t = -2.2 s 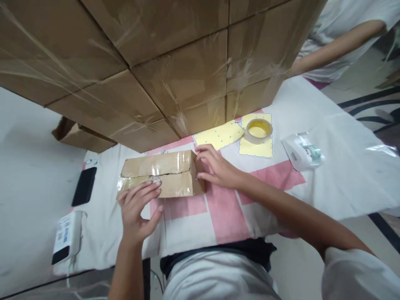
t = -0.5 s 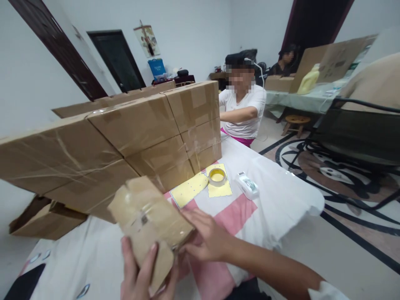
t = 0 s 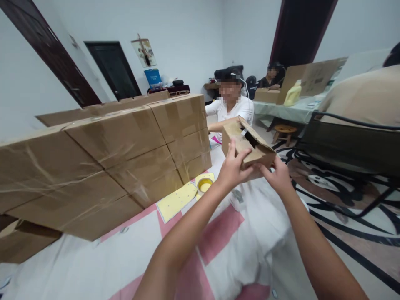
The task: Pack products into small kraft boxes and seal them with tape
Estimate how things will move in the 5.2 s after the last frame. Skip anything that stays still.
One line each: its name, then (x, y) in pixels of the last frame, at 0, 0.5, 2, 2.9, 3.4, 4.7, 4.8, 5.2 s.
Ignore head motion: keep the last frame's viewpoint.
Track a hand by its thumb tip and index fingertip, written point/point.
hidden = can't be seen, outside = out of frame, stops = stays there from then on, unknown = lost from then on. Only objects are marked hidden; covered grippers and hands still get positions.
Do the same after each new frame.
small kraft box: (248, 148) (227, 153) (190, 165) (190, 165) (190, 165) hidden hidden hidden
small kraft box with shiny taped flaps: (26, 240) (26, 240) outside outside (88, 276) (81, 288) stops
yellow snack carton: hidden hidden (19, 223) outside outside (36, 295) (42, 294) (46, 293)
left hand: (255, 168)/(250, 151) (232, 160)/(228, 152) (39, 226)/outside unknown
right hand: (255, 165)/(261, 155) (238, 162)/(244, 154) (11, 246)/(20, 224) outside outside (110, 262)/(101, 255) (110, 263)/(101, 258) (113, 260)/(80, 263)

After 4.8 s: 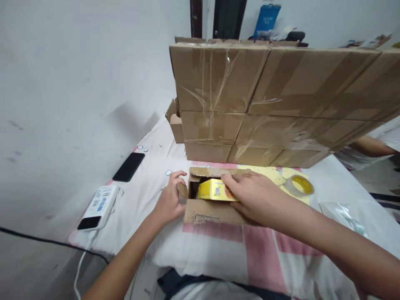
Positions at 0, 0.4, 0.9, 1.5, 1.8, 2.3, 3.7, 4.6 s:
small kraft box with shiny taped flaps: (219, 200) (216, 197) (223, 198) (223, 189) (222, 186) (219, 184) (216, 185) (216, 185)
yellow snack carton: (219, 190) (213, 189) (214, 191) (229, 180) (229, 180) hidden hidden hidden
white tape dispenser: (344, 219) (344, 219) (344, 219) (344, 219) (344, 219) (344, 219) (327, 231) (318, 225)
left hand: (192, 198)/(186, 186) (195, 200)/(190, 184) (196, 201)/(201, 180) (197, 203)/(197, 184) (192, 187)/(188, 171) (209, 199)/(215, 182) (314, 224)/(310, 218) (309, 213)/(306, 217)
right hand: (237, 197)/(230, 188) (234, 195)/(208, 178) (225, 193)/(216, 189) (253, 171)/(245, 171) (257, 177)/(252, 160) (275, 192)/(267, 189) (332, 245)/(329, 225) (323, 239)/(320, 220)

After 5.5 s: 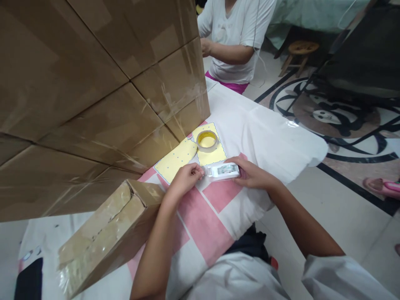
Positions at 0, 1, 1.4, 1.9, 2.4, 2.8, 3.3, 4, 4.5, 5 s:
small kraft box with shiny taped flaps: (107, 235) (107, 235) (107, 235) (107, 235) (110, 233) (107, 232) (98, 238) (108, 232) stops
white tape dispenser: (223, 171) (241, 131) (236, 128) stops
strip of clear tape: (205, 172) (193, 187) (165, 218) (90, 278) (92, 237) (90, 237) (81, 245) (98, 232) hidden hidden
small blue-edged label sticker: (81, 250) (81, 250) (81, 250) (81, 250) (81, 250) (81, 250) (81, 250) (81, 250) (81, 250) (55, 267)
left hand: (203, 173)/(203, 176) (193, 184)/(192, 185) (162, 217)/(163, 211) (89, 287)/(72, 273) (111, 253)/(99, 243) (111, 252)/(99, 241) (113, 250)/(90, 250) (111, 250)/(99, 244) (60, 274)/(55, 270) (54, 272)/(65, 267)
right hand: (231, 181)/(224, 165) (240, 141)/(246, 129) (206, 160)/(211, 138) (83, 266)/(83, 278) (91, 231)/(101, 230) (92, 224)/(97, 229) (71, 241)/(85, 239) (103, 218)/(95, 210) (129, 182)/(130, 172) (149, 202)/(151, 202)

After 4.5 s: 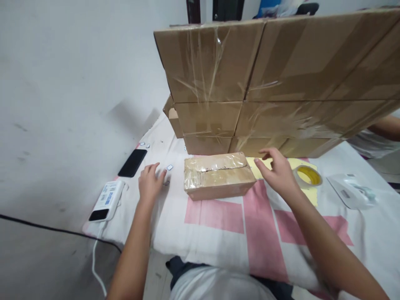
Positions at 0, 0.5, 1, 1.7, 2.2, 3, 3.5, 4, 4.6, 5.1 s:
small kraft box with shiny taped flaps: (219, 175) (219, 175) (219, 175) (209, 177) (206, 176) (209, 178) (206, 177) (267, 177) outside (374, 142)
small blue-edged label sticker: (169, 167) (168, 166) (221, 204) (253, 184) (246, 189) hidden hidden hidden hidden hidden
left hand: (164, 171)/(161, 166) (169, 168)/(168, 170) (219, 208)/(223, 206) (199, 171)/(192, 153) (196, 170)/(192, 153) (234, 200)/(232, 190) (225, 206)/(222, 189) (284, 224)/(312, 224) outside (380, 161)/(381, 146)
right hand: (256, 159)/(257, 154) (264, 184)/(263, 185) (244, 207)/(243, 207) (257, 182)/(252, 185) (247, 188)/(248, 192) (235, 197)/(234, 179) (231, 201)/(231, 174) (306, 231)/(326, 193) outside (387, 185)/outside

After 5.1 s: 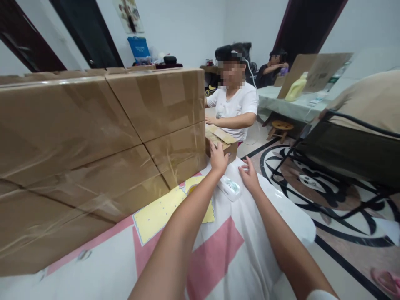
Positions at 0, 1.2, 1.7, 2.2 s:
left hand: (228, 155)/(222, 145) (233, 154)/(236, 155) (207, 177)/(210, 178) outside
right hand: (239, 168)/(246, 157) (243, 168)/(249, 161) (251, 166)/(250, 172) (158, 228)/(159, 240)

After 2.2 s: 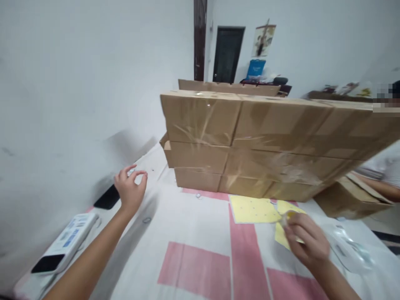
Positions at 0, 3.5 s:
left hand: (147, 173)/(148, 174) (179, 201)/(184, 192)
right hand: (288, 227)/(291, 238) (209, 245)/(227, 206)

